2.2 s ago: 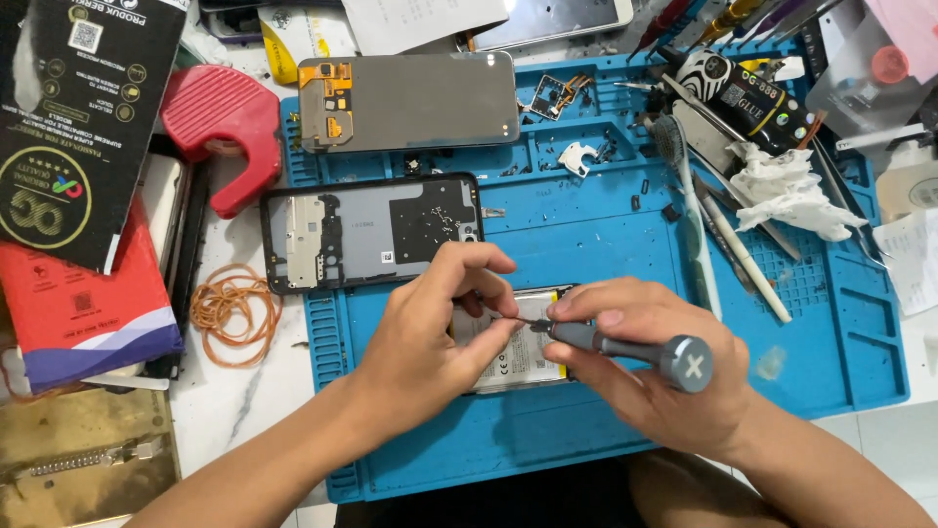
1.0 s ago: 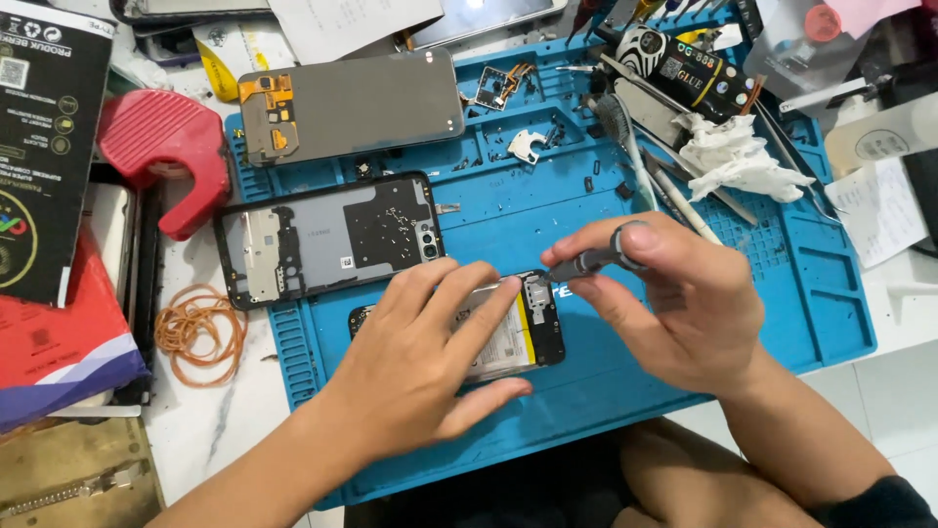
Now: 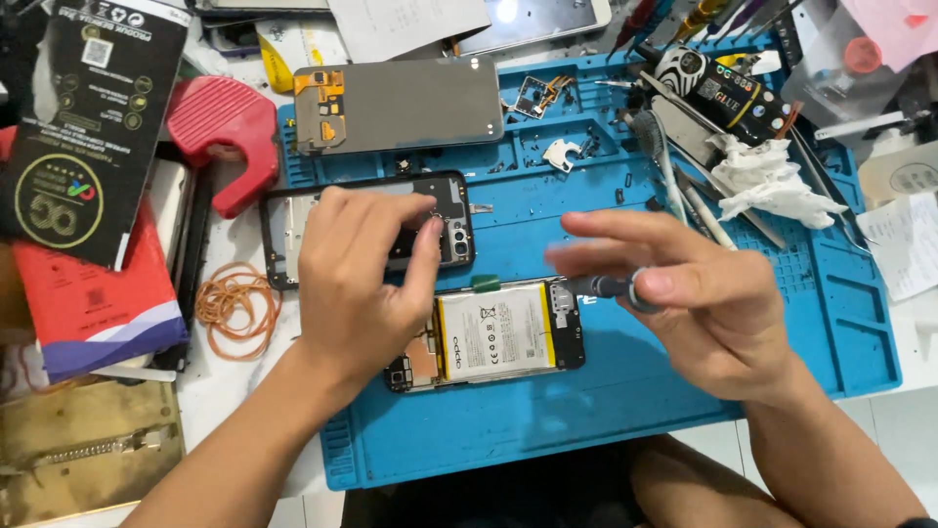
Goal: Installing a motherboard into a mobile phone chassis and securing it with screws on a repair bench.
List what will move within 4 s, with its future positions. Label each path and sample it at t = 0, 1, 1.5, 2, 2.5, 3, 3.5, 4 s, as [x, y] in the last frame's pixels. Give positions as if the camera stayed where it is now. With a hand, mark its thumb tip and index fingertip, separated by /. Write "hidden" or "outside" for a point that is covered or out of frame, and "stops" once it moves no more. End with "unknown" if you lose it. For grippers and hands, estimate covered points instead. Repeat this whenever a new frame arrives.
grey precision screwdriver: [608, 287] [605, 294] [602, 305] [603, 288] [598, 298] [596, 300] [593, 289] [629, 280]
left hand: [430, 221]/[432, 213] [446, 221]/[444, 219] [446, 220]/[445, 219] [440, 225]/[448, 219] [437, 217]/[444, 219] [449, 218]/[445, 222] [443, 216]/[429, 223] [448, 203]/[433, 202]
right hand: [636, 290]/[638, 291] [577, 325]/[639, 288] [572, 338]/[624, 311] [616, 327]/[631, 281] [589, 303]/[617, 301] [583, 313]/[611, 309] [588, 308]/[613, 287] [607, 295]/[667, 266]

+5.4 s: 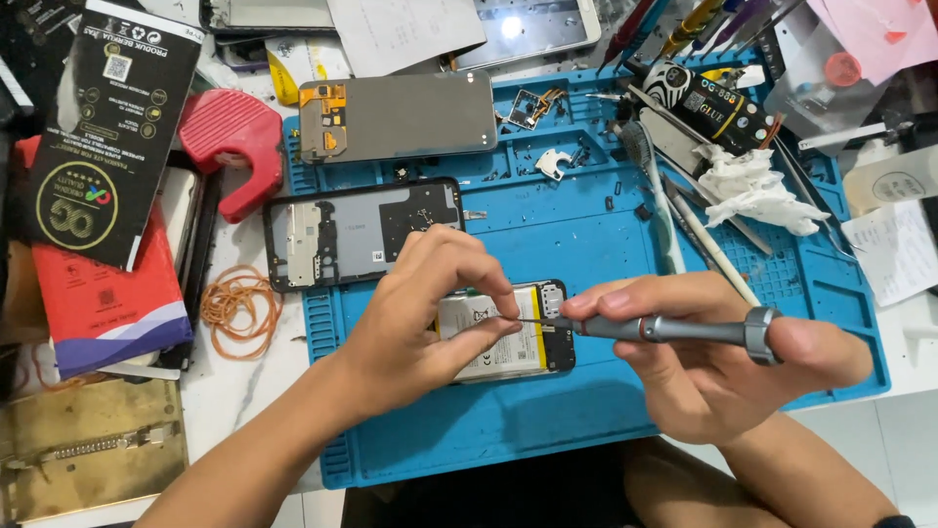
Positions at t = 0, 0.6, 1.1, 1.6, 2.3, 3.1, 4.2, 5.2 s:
grey precision screwdriver: [657, 330] [644, 334] [638, 334] [618, 280] [610, 267] [618, 274] [591, 290] [624, 345]
tiny screw: [519, 320] [517, 321] [515, 319] [561, 288] [555, 282] [549, 283] hidden [527, 339]
left hand: [518, 321]/[502, 292] [517, 322]/[501, 293] [520, 329]/[498, 282] [505, 312]/[492, 268] [494, 307]/[504, 266] [518, 329]/[504, 300] [523, 335]/[524, 297] [533, 349]/[526, 293]
right hand: [642, 338]/[764, 326] [687, 344]/[646, 321] [631, 349]/[628, 312] [593, 300]/[658, 265] [582, 305]/[653, 250] [621, 331]/[685, 262] [588, 313]/[624, 287] [596, 355]/[604, 324]

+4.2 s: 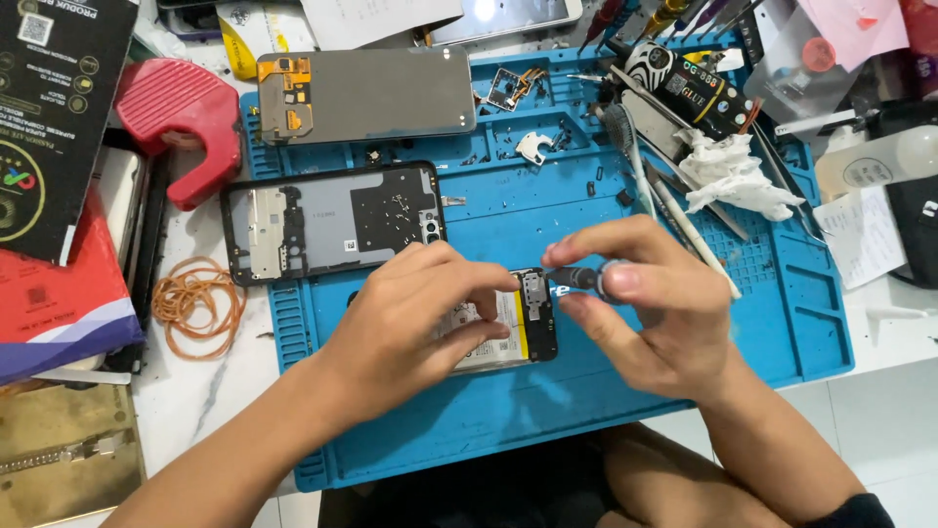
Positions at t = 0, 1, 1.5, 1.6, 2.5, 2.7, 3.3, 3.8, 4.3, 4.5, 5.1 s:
grey precision screwdriver: [582, 279] [615, 335] [597, 307] [598, 299] [584, 305] [593, 312] [593, 329] [592, 306] [581, 315] [575, 321] [588, 310]
tiny screw: hidden [514, 331] [540, 305] [538, 303] [524, 302] [528, 303] hidden hidden hidden hidden hidden
left hand: [508, 326]/[510, 286] [519, 340]/[512, 282] [512, 328]/[505, 269] [498, 304]/[493, 264] [405, 213]/[399, 206] [414, 211]/[412, 204] [416, 203]/[414, 209] [424, 205]/[413, 207] [421, 204]/[414, 204] [402, 207]/[396, 215] [411, 226]/[411, 223]
right hand: [576, 302]/[618, 275] [585, 345]/[595, 313] [585, 327]/[647, 301] [583, 319]/[635, 290] [613, 320]/[627, 304] [573, 348]/[626, 312] [593, 332]/[616, 325] [573, 349]/[624, 305] [594, 332]/[615, 313] [570, 324]/[596, 326] [576, 329]/[613, 305]

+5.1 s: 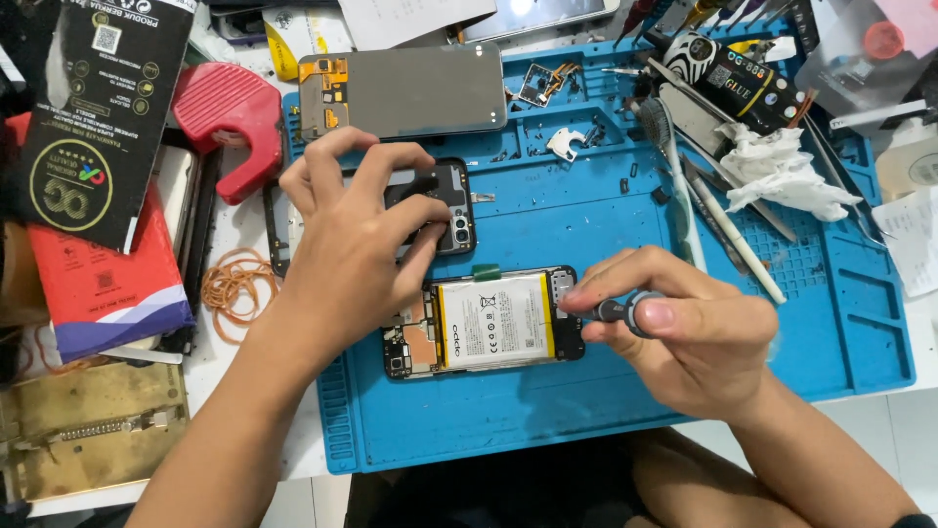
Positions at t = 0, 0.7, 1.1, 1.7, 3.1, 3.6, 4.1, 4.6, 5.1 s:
grey precision screwdriver: [613, 311] [608, 314] [592, 313] [684, 319] [643, 294] [623, 291] [645, 291] [649, 304] [653, 328]
tiny screw: hidden hidden hidden [531, 317] [565, 298] [567, 297] [574, 295] [577, 296] hidden
left hand: [439, 223]/[438, 221] [437, 226]/[423, 238] [445, 234]/[433, 232] [526, 321]/[520, 288] [522, 309]/[506, 266] [523, 302]/[518, 280] [544, 338]/[558, 342] [549, 338]/[555, 337] [550, 343]/[557, 330]
right hand: [601, 329]/[637, 307] [598, 333]/[631, 310] [592, 338]/[616, 314] [655, 326]/[798, 312] [625, 317]/[714, 284] [603, 313]/[662, 277] [665, 333]/[691, 300] [685, 348]/[710, 295] [653, 335]/[665, 329]

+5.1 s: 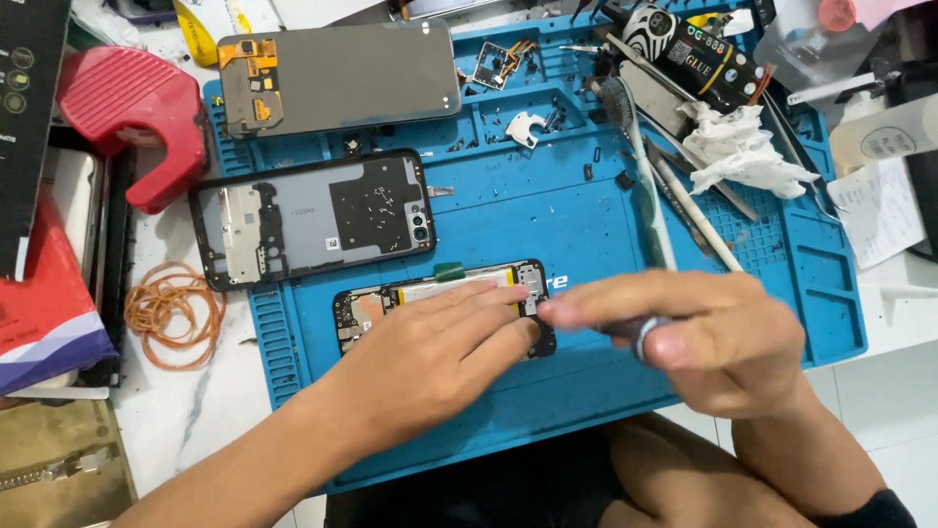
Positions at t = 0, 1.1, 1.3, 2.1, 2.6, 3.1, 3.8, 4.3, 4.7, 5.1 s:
grey precision screwdriver: [627, 329] [655, 297] [590, 308] [659, 299] [659, 305] [629, 331] [627, 294] [622, 297] [625, 289] [633, 289]
left hand: [521, 344]/[527, 331] [491, 301]/[511, 290] [492, 285]/[492, 271] [515, 320]/[521, 299] [520, 322]/[524, 298] [519, 320]/[525, 296] [518, 324]/[509, 292] stops
right hand: [626, 332]/[641, 333] [629, 325]/[751, 260] [572, 337]/[641, 279] [636, 317]/[764, 276] [635, 323]/[764, 278] [612, 364]/[639, 315] [618, 309]/[687, 295] [612, 311]/[681, 298] [640, 318]/[688, 279] [661, 314]/[713, 279]

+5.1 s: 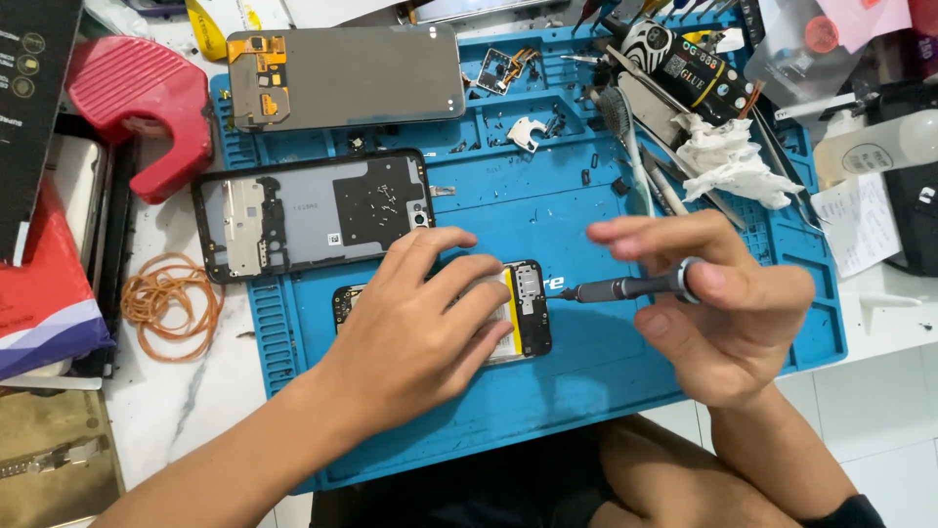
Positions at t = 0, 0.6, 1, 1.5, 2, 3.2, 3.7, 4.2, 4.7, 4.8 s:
grey precision screwdriver: [626, 287] [623, 298] [617, 311] [592, 313] [648, 275] [636, 274] [656, 261] stops
left hand: [511, 321]/[500, 295] [511, 319]/[498, 294] [511, 320]/[497, 294] [512, 319]/[501, 294] [561, 332]/[540, 305] [536, 319]/[497, 277] [371, 222]/[359, 221] [375, 225]/[365, 223] [374, 226]/[358, 224] [374, 227]/[357, 224]
right hand: [652, 313]/[702, 278] [650, 309]/[699, 293] [632, 327]/[693, 310] [581, 307]/[612, 322] [614, 304]/[750, 242] [599, 289]/[738, 242] [622, 263]/[754, 225] stops

